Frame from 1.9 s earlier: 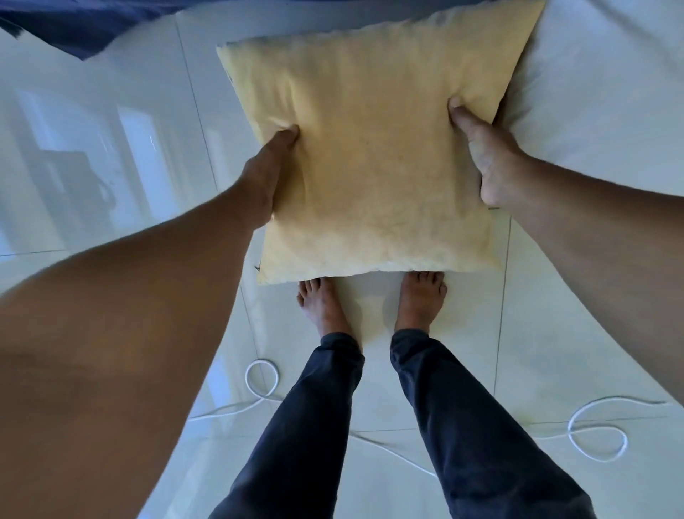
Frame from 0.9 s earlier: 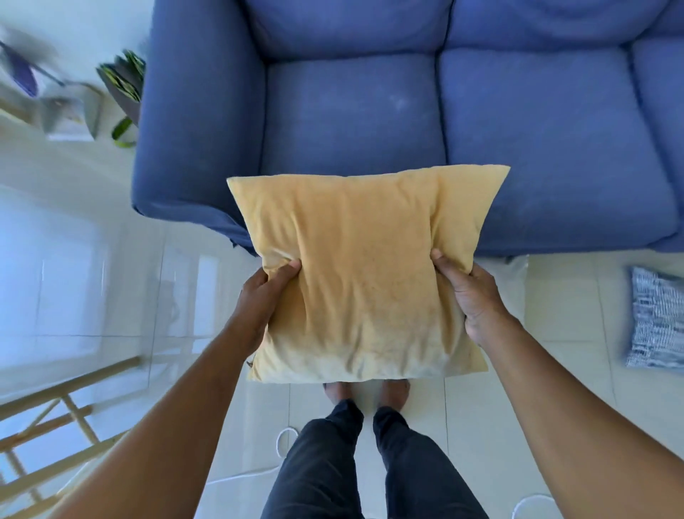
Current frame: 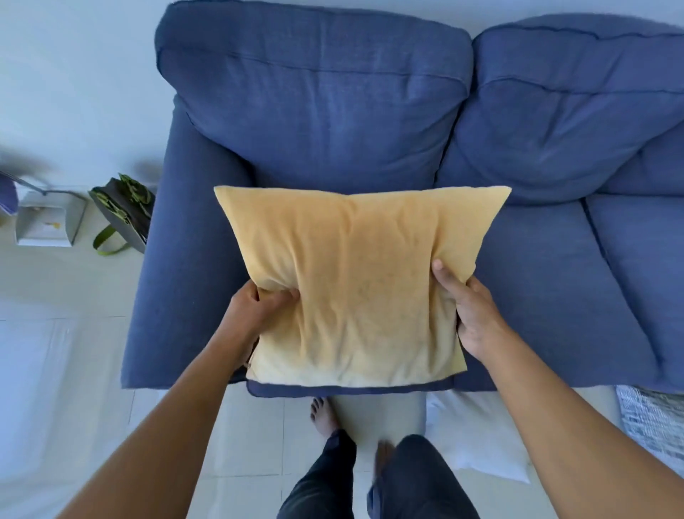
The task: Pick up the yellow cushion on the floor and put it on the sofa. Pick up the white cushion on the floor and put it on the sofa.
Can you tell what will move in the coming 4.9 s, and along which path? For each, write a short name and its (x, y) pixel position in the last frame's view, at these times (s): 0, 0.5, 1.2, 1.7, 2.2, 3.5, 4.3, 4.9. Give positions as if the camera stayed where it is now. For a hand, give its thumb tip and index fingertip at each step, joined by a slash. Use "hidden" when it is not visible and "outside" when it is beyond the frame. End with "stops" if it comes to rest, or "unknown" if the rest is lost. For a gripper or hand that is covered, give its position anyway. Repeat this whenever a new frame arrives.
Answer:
yellow cushion: (360, 287) (354, 188) (348, 180) (348, 186) (344, 193) stops
left hand: (301, 288)/(285, 273) (309, 197)/(288, 181) (277, 138)/(263, 141) (266, 136)/(263, 137) (310, 175)/(308, 173) (656, 498)/(648, 441) (529, 425)/(517, 407) (496, 410)/(478, 387)
right hand: (433, 259)/(432, 255) (406, 171)/(412, 174) (406, 131)/(416, 137) (419, 138)/(423, 140) (439, 170)/(452, 170) outside (546, 463)/(556, 474) (512, 447)/(498, 465)

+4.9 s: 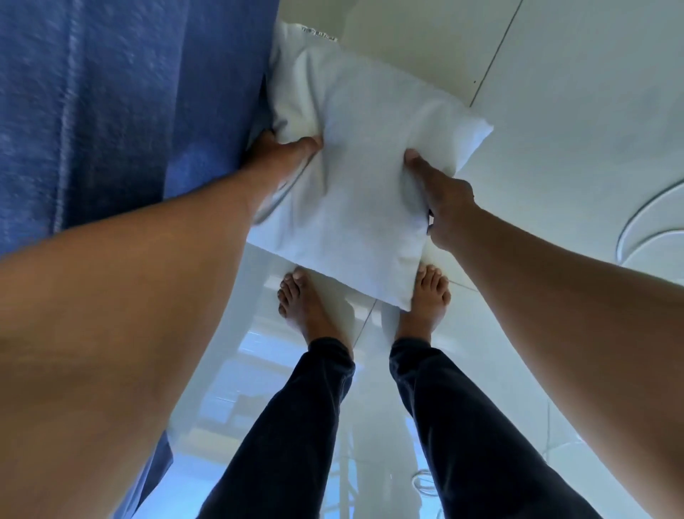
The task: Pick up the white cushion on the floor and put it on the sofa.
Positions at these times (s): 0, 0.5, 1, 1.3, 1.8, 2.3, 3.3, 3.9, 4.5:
white cushion: (361, 166) (487, 193) hidden hidden hidden hidden hidden hidden outside
left hand: (324, 133)/(285, 131) (436, 69)/(386, 72) unknown
right hand: (404, 150)/(430, 180) outside/(681, 160) unknown

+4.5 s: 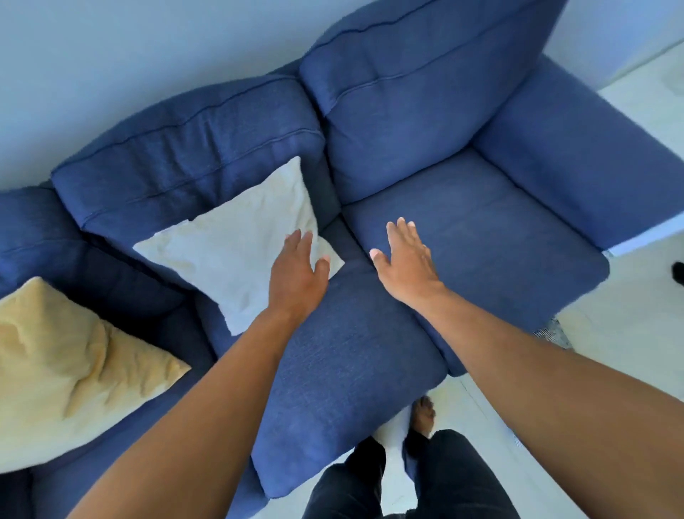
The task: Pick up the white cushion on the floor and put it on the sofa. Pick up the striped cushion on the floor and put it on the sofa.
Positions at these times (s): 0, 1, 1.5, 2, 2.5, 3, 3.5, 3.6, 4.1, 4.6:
black and white striped cushion: (554, 335) (554, 335) (554, 335) (554, 335) (582, 381) outside outside (675, 229) (504, 144) (448, 133)
left hand: (328, 257)/(310, 231) (673, 362)/(655, 322) (616, 354)/(605, 331) (548, 352)/(536, 344) (555, 363)/(546, 354) (653, 347)/(649, 333) (623, 237)/(618, 230) (586, 220)/(580, 213) (464, 178)/(456, 170) (426, 157)/(413, 158)
right hand: (384, 250)/(400, 225) outside (660, 391)/(676, 398) (565, 385)/(576, 387) (595, 395)/(590, 401) outside outside outside (533, 141)/(532, 137) (478, 131)/(477, 123)

